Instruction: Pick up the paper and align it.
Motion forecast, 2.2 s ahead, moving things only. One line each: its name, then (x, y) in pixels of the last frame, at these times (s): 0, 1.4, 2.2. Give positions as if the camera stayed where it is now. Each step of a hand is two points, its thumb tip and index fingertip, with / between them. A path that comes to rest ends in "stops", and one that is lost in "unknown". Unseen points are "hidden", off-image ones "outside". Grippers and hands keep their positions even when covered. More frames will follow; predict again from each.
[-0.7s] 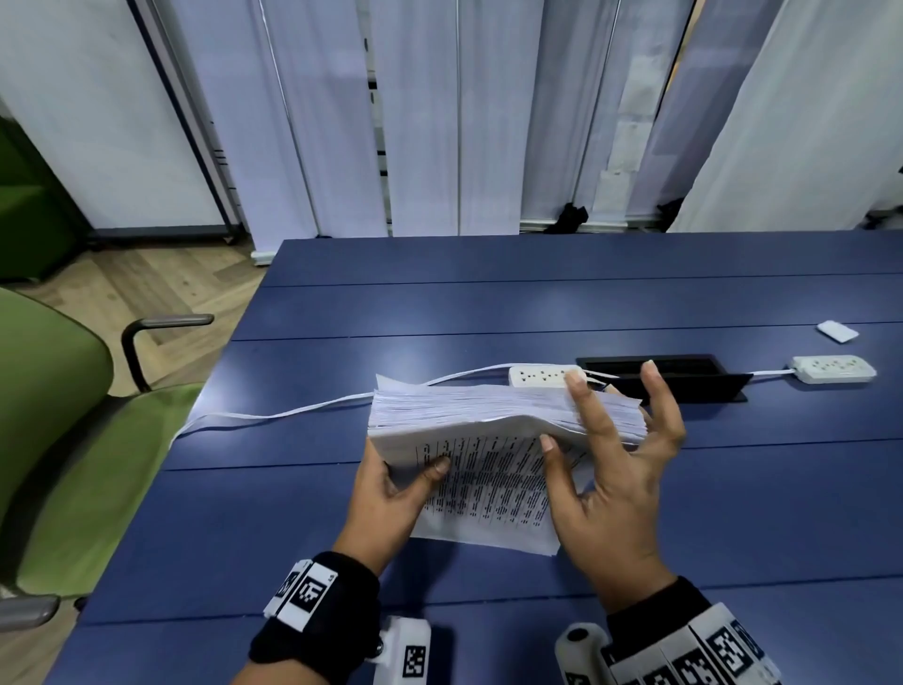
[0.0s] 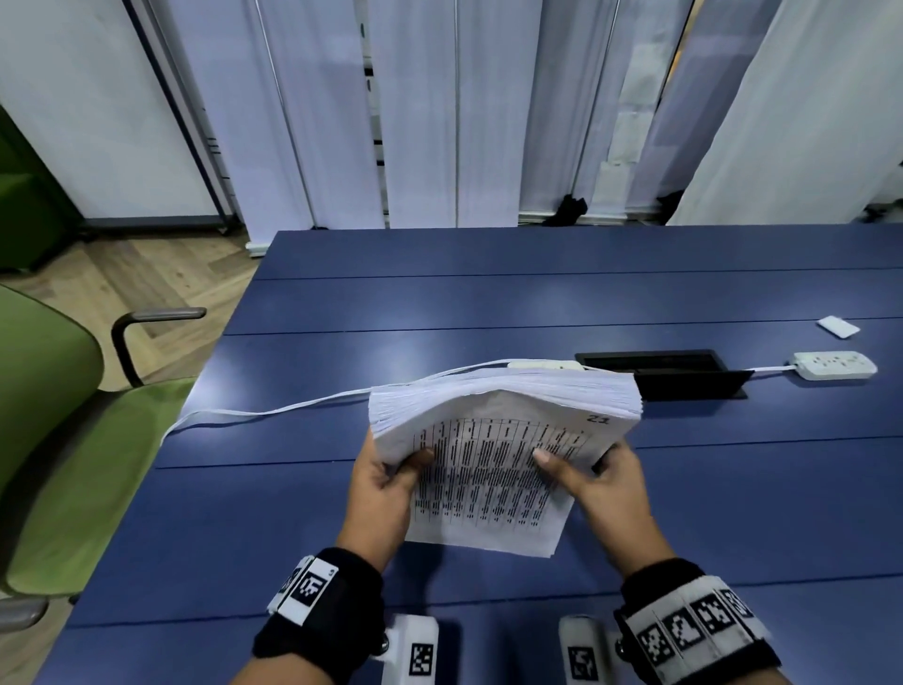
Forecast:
stack of printed white paper: (497, 455) (501, 497) (501, 505)
left hand: (420, 459)/(421, 430) (447, 506)/(437, 501) (457, 503)/(441, 514)
right hand: (537, 454)/(565, 410) (562, 504)/(572, 490) (547, 504)/(581, 477)

